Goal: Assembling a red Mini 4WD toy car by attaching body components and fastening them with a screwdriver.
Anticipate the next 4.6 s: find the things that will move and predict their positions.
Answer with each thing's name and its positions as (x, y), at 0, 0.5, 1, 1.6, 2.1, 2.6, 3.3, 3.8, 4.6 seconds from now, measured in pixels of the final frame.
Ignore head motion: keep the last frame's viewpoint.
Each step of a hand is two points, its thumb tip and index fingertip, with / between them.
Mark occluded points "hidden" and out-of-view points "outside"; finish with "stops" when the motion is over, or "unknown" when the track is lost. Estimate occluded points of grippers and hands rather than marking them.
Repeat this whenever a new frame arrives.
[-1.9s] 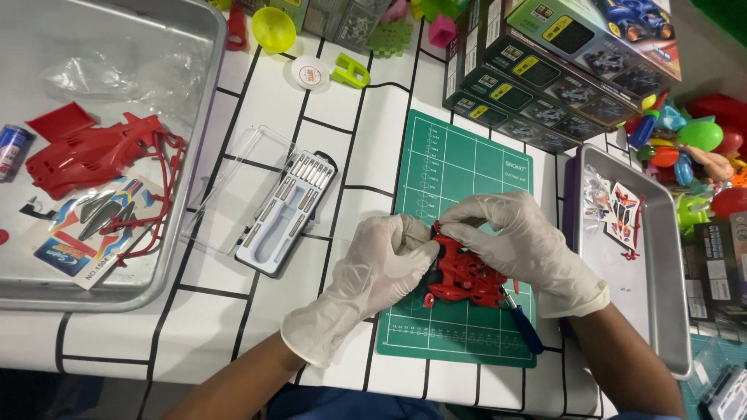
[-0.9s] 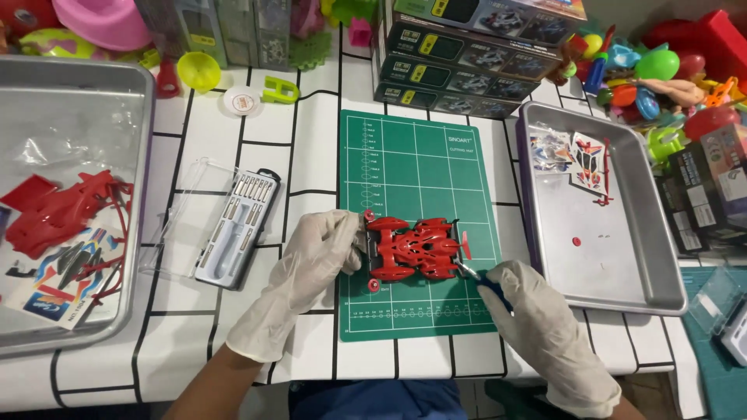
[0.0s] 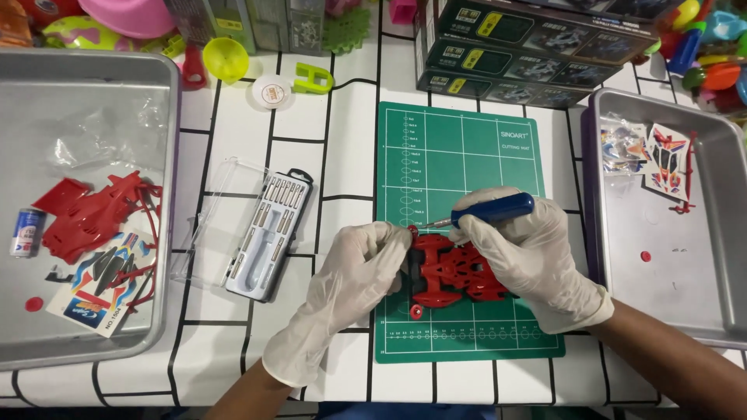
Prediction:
red Mini 4WD toy car: (458, 271) (454, 272) (456, 273) (460, 275) (455, 285) (466, 285) (470, 284) (468, 287) (475, 285)
blue-handled screwdriver: (483, 212) (478, 214) (475, 214) (478, 225) (455, 248) (441, 245) (456, 222) (447, 246) (466, 216)
left hand: (412, 233)/(394, 270) (413, 233)/(408, 270) (416, 233)/(408, 269) (411, 245)/(403, 267) (405, 263)/(384, 291) (410, 260)/(404, 281) (412, 260)/(409, 279) (412, 262)/(392, 284) (416, 264)/(415, 281)
right hand: (461, 224)/(458, 222) (454, 221)/(450, 217) (456, 233)/(440, 217) (461, 241)/(450, 222) (457, 256)/(443, 243) (444, 255)/(454, 243) (441, 229)/(437, 227) (448, 244)/(444, 237) (448, 223)/(465, 232)

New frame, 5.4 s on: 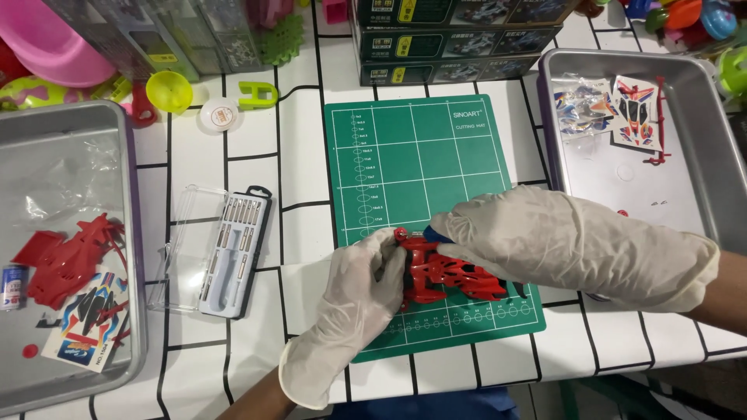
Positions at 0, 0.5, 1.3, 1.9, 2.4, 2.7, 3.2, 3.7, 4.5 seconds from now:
red Mini 4WD toy car: (453, 271) (458, 277) (459, 277) (462, 280) (464, 276) (460, 277) (463, 278) stops
left hand: (404, 247)/(413, 243) (401, 248)/(402, 246) (404, 250)/(407, 251) (405, 249)/(382, 272) (406, 246)/(407, 215) (415, 254)/(418, 234) (390, 257)/(384, 247) (414, 259)/(409, 246) (419, 258)/(414, 241)
right hand: (449, 246)/(444, 229) (447, 237)/(456, 247) (447, 234)/(444, 228) (504, 227)/(483, 217) (510, 211)/(478, 207) (496, 235)/(473, 225) (482, 222)/(466, 231) (442, 235)/(454, 241) (478, 216)/(455, 207)

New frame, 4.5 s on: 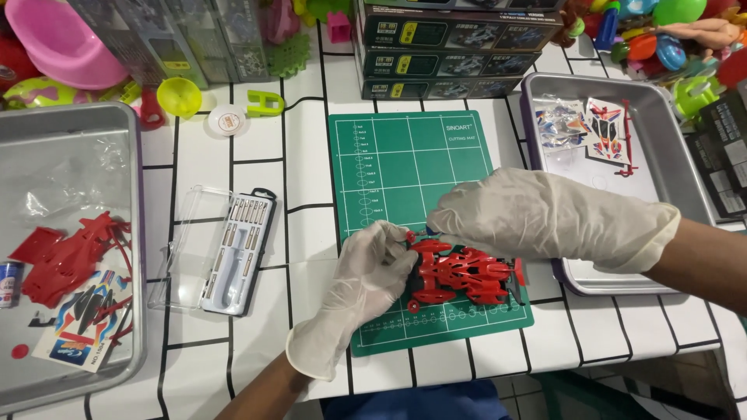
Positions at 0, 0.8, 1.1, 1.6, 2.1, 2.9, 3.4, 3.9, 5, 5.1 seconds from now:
red Mini 4WD toy car: (461, 275) (462, 273) (460, 275) (460, 238) (486, 197) (488, 201) (483, 200) (488, 199) (485, 196) (482, 194)
blue-handled screwdriver: (433, 230) (451, 213) (446, 218) (464, 231) (482, 249) (496, 258) (494, 258) (503, 264) (509, 258) (511, 257)
left hand: (415, 259)/(410, 244) (415, 262)/(409, 247) (414, 255)/(411, 252) (421, 225)/(431, 221) (429, 216)/(442, 204) (436, 224)/(442, 210) (431, 230)/(440, 214) (445, 232)/(444, 216) (450, 239)/(444, 225) (448, 240)/(449, 228)
right hand: (469, 219)/(448, 212) (452, 220)/(434, 221) (447, 230)/(450, 226) (485, 243)/(491, 233) (474, 253)/(499, 234) (487, 264)/(474, 261) (484, 263)/(513, 243) (488, 271)/(507, 250) (496, 257)/(503, 247) (502, 255)/(499, 253)

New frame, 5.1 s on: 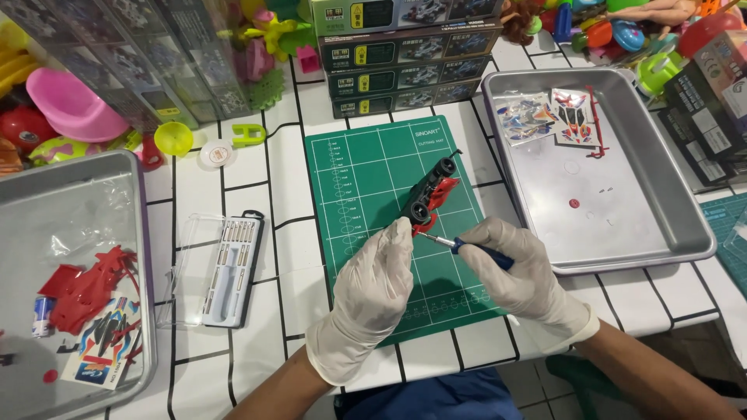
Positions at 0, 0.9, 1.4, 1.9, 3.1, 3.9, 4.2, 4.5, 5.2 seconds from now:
blue-handled screwdriver: (472, 251) (458, 246) (455, 245) (450, 250) (462, 247) (466, 253) (454, 247) (466, 246) (461, 253)
left hand: (405, 241)/(402, 229) (403, 235)/(399, 226) (402, 241)/(399, 232) (399, 228)/(389, 218) (396, 226)/(396, 214) (394, 231)/(399, 213) (400, 229)/(401, 217) (397, 225)/(398, 221) (410, 231)/(407, 233)
right hand: (463, 249)/(460, 248) (452, 243)/(464, 235) (458, 247)/(459, 250) (442, 246)/(457, 238) (450, 251)/(452, 234) (455, 251)/(454, 235) (459, 254)/(441, 257) (450, 254)/(454, 241) (464, 256)/(456, 265)

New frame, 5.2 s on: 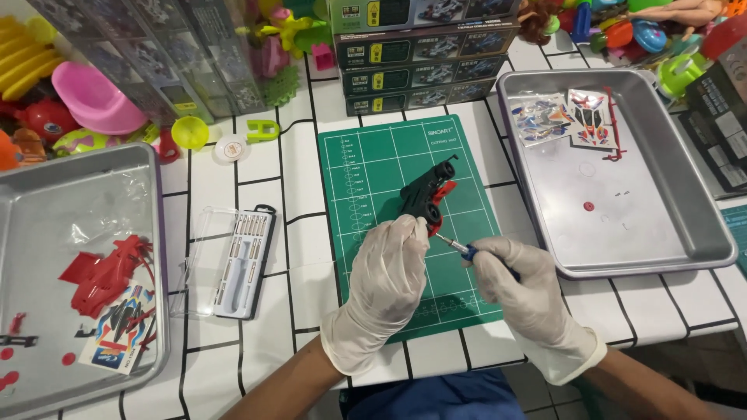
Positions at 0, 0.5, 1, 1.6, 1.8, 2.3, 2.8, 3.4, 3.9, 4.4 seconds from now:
left hand: (421, 230)/(418, 232) (413, 223)/(407, 223) (416, 222)/(411, 225) (407, 221)/(404, 223) (409, 222)/(405, 224) (417, 226)/(412, 224) (411, 225)/(408, 215) stops
right hand: (475, 256)/(466, 265) (463, 254)/(466, 242) (466, 247)/(469, 257) (457, 253)/(462, 241) (465, 242)/(471, 234) (469, 249)/(463, 255) (465, 250)/(469, 234) (474, 243)/(464, 253) (464, 245)/(466, 231) (469, 253)/(470, 235)

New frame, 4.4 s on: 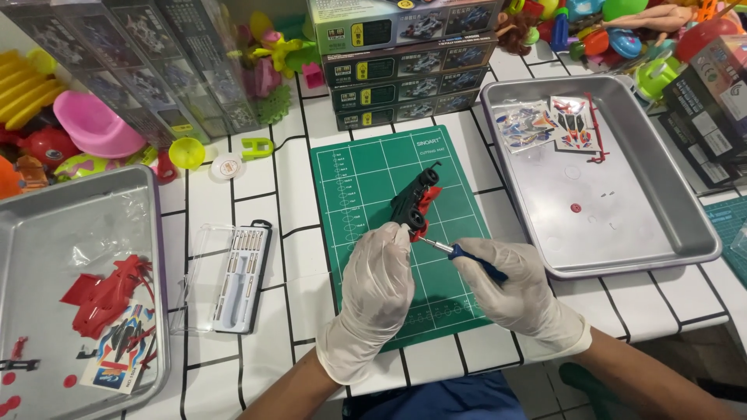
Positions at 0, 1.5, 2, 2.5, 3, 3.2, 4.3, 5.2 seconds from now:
red Mini 4WD toy car: (416, 203) (416, 204) (411, 204) (410, 205) (412, 204) (409, 203) (415, 203) (399, 218)
blue-handled screwdriver: (466, 258) (454, 251) (455, 255) (462, 255) (470, 254) (449, 256) (451, 250) (473, 255)
left hand: (402, 236)/(399, 226) (402, 241)/(404, 229) (398, 242)/(399, 234) (412, 243)/(409, 241) (396, 236)/(396, 232) (394, 240)/(393, 231) (395, 242)/(388, 224) (355, 216)/(359, 205)
right hand: (457, 260)/(458, 242) (459, 257)/(459, 259) (463, 248)/(463, 246) (458, 254)/(456, 263) (449, 255)/(456, 242) (447, 258)/(455, 243) (454, 249)/(455, 240) (480, 248)/(468, 266)

